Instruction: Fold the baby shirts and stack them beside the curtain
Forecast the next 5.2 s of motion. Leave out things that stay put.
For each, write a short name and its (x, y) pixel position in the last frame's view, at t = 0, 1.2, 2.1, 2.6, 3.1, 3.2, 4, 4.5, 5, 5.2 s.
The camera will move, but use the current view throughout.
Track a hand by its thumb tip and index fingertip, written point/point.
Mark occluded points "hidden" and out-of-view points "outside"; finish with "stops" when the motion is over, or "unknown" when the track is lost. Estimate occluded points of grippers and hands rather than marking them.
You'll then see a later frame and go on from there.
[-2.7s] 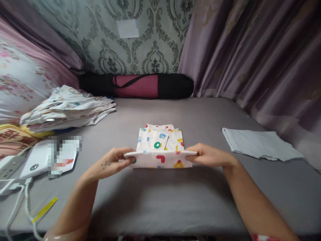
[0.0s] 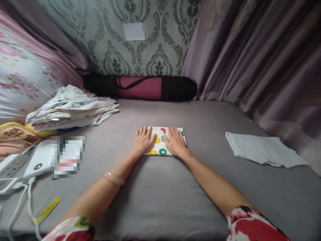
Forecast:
left hand: (155, 135)/(151, 128) (158, 145)/(155, 135) (160, 136)/(159, 129) (158, 136)/(156, 129) (155, 136)/(151, 129) (154, 137)/(151, 129) (145, 135)/(148, 128) (149, 137)/(152, 130) (154, 133)/(154, 131) (154, 129)/(153, 125)
right hand: (165, 136)/(169, 128) (171, 139)/(173, 130) (163, 136)/(163, 129) (166, 136)/(167, 129) (172, 136)/(176, 128) (173, 136)/(176, 128) (152, 136)/(155, 128) (156, 134)/(157, 127) (169, 133)/(168, 130) (175, 130)/(174, 128)

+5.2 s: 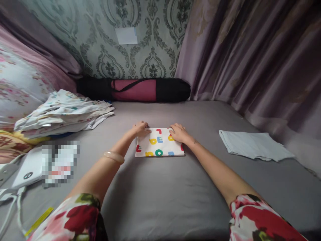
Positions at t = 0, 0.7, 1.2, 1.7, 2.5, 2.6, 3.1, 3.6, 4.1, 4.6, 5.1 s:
left hand: (150, 131)/(149, 127) (150, 125)/(149, 122) (139, 143)/(150, 141) (145, 140)/(153, 133) (154, 134)/(154, 129) (154, 134)/(153, 129) (147, 135)/(146, 129) (140, 131)/(143, 128) (137, 128)/(141, 127) (150, 133)/(150, 128) (150, 136)/(148, 130)
right hand: (171, 130)/(170, 128) (177, 130)/(173, 129) (182, 141)/(172, 143) (169, 138)/(164, 132) (160, 133)/(162, 126) (162, 133)/(164, 126) (168, 134)/(169, 127) (151, 136)/(153, 128) (143, 137)/(145, 129) (160, 134)/(161, 126) (167, 131)/(166, 126)

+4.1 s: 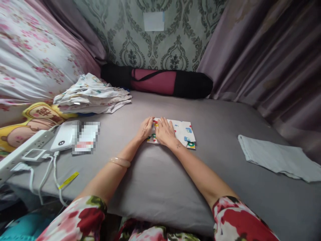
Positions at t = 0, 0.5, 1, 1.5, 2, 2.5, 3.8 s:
white baby shirt with colorful letters: (172, 133) (172, 132) (175, 134) (175, 134) (178, 134) (209, 137) (293, 159)
left hand: (152, 119)/(156, 119) (164, 126)/(164, 121) (164, 128)/(162, 122) (155, 130)/(152, 132) (157, 125)/(153, 123) (181, 120)/(179, 112) (259, 152)/(257, 142)
right hand: (157, 128)/(159, 121) (174, 128)/(176, 121) (182, 127)/(181, 122) (188, 134)/(192, 138) (188, 130)/(190, 132) (209, 135)/(212, 136) outside/(310, 159)

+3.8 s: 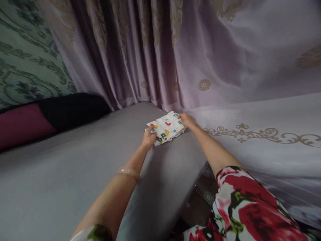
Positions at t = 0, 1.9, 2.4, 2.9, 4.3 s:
white baby shirt with colorful letters: (167, 127) (135, 138) stops
left hand: (157, 134)/(154, 126) (27, 213)/(41, 202) outside unknown

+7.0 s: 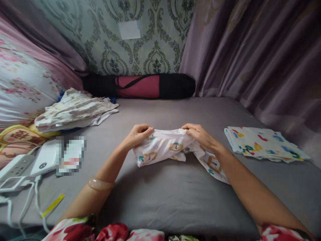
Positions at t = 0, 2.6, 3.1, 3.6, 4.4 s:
white baby shirt with lion print: (168, 145) (163, 108) (161, 110) (162, 101) (145, 143)
left hand: (156, 130)/(151, 136) (127, 77)/(127, 82) (129, 72)/(132, 77) (130, 66)/(129, 74) outside/(7, 65)

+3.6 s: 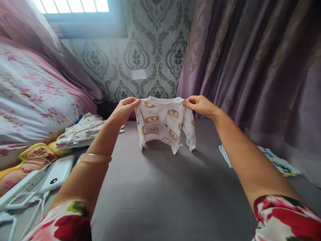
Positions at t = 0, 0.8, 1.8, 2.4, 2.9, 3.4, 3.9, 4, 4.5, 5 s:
white baby shirt with lion print: (163, 123) (155, 145) (162, 174) (159, 156) (160, 157) (158, 156) (160, 153) stops
left hand: (143, 101)/(141, 105) (101, 113)/(102, 108) (146, 141)/(143, 143) (146, 131)/(144, 133) (151, 131)/(150, 132) (151, 131)/(148, 131) (172, 134)/(174, 135) (174, 136)/(177, 135) (177, 137)/(178, 134) (179, 139)/(178, 136)
right hand: (180, 103)/(184, 107) (202, 113)/(199, 109) (175, 143)/(178, 143) (171, 132)/(173, 132) (166, 131)/(167, 131) (168, 129)/(168, 129) (193, 148)/(197, 150) (194, 145)/(195, 147) (200, 137)/(196, 135) (201, 141)/(199, 142)

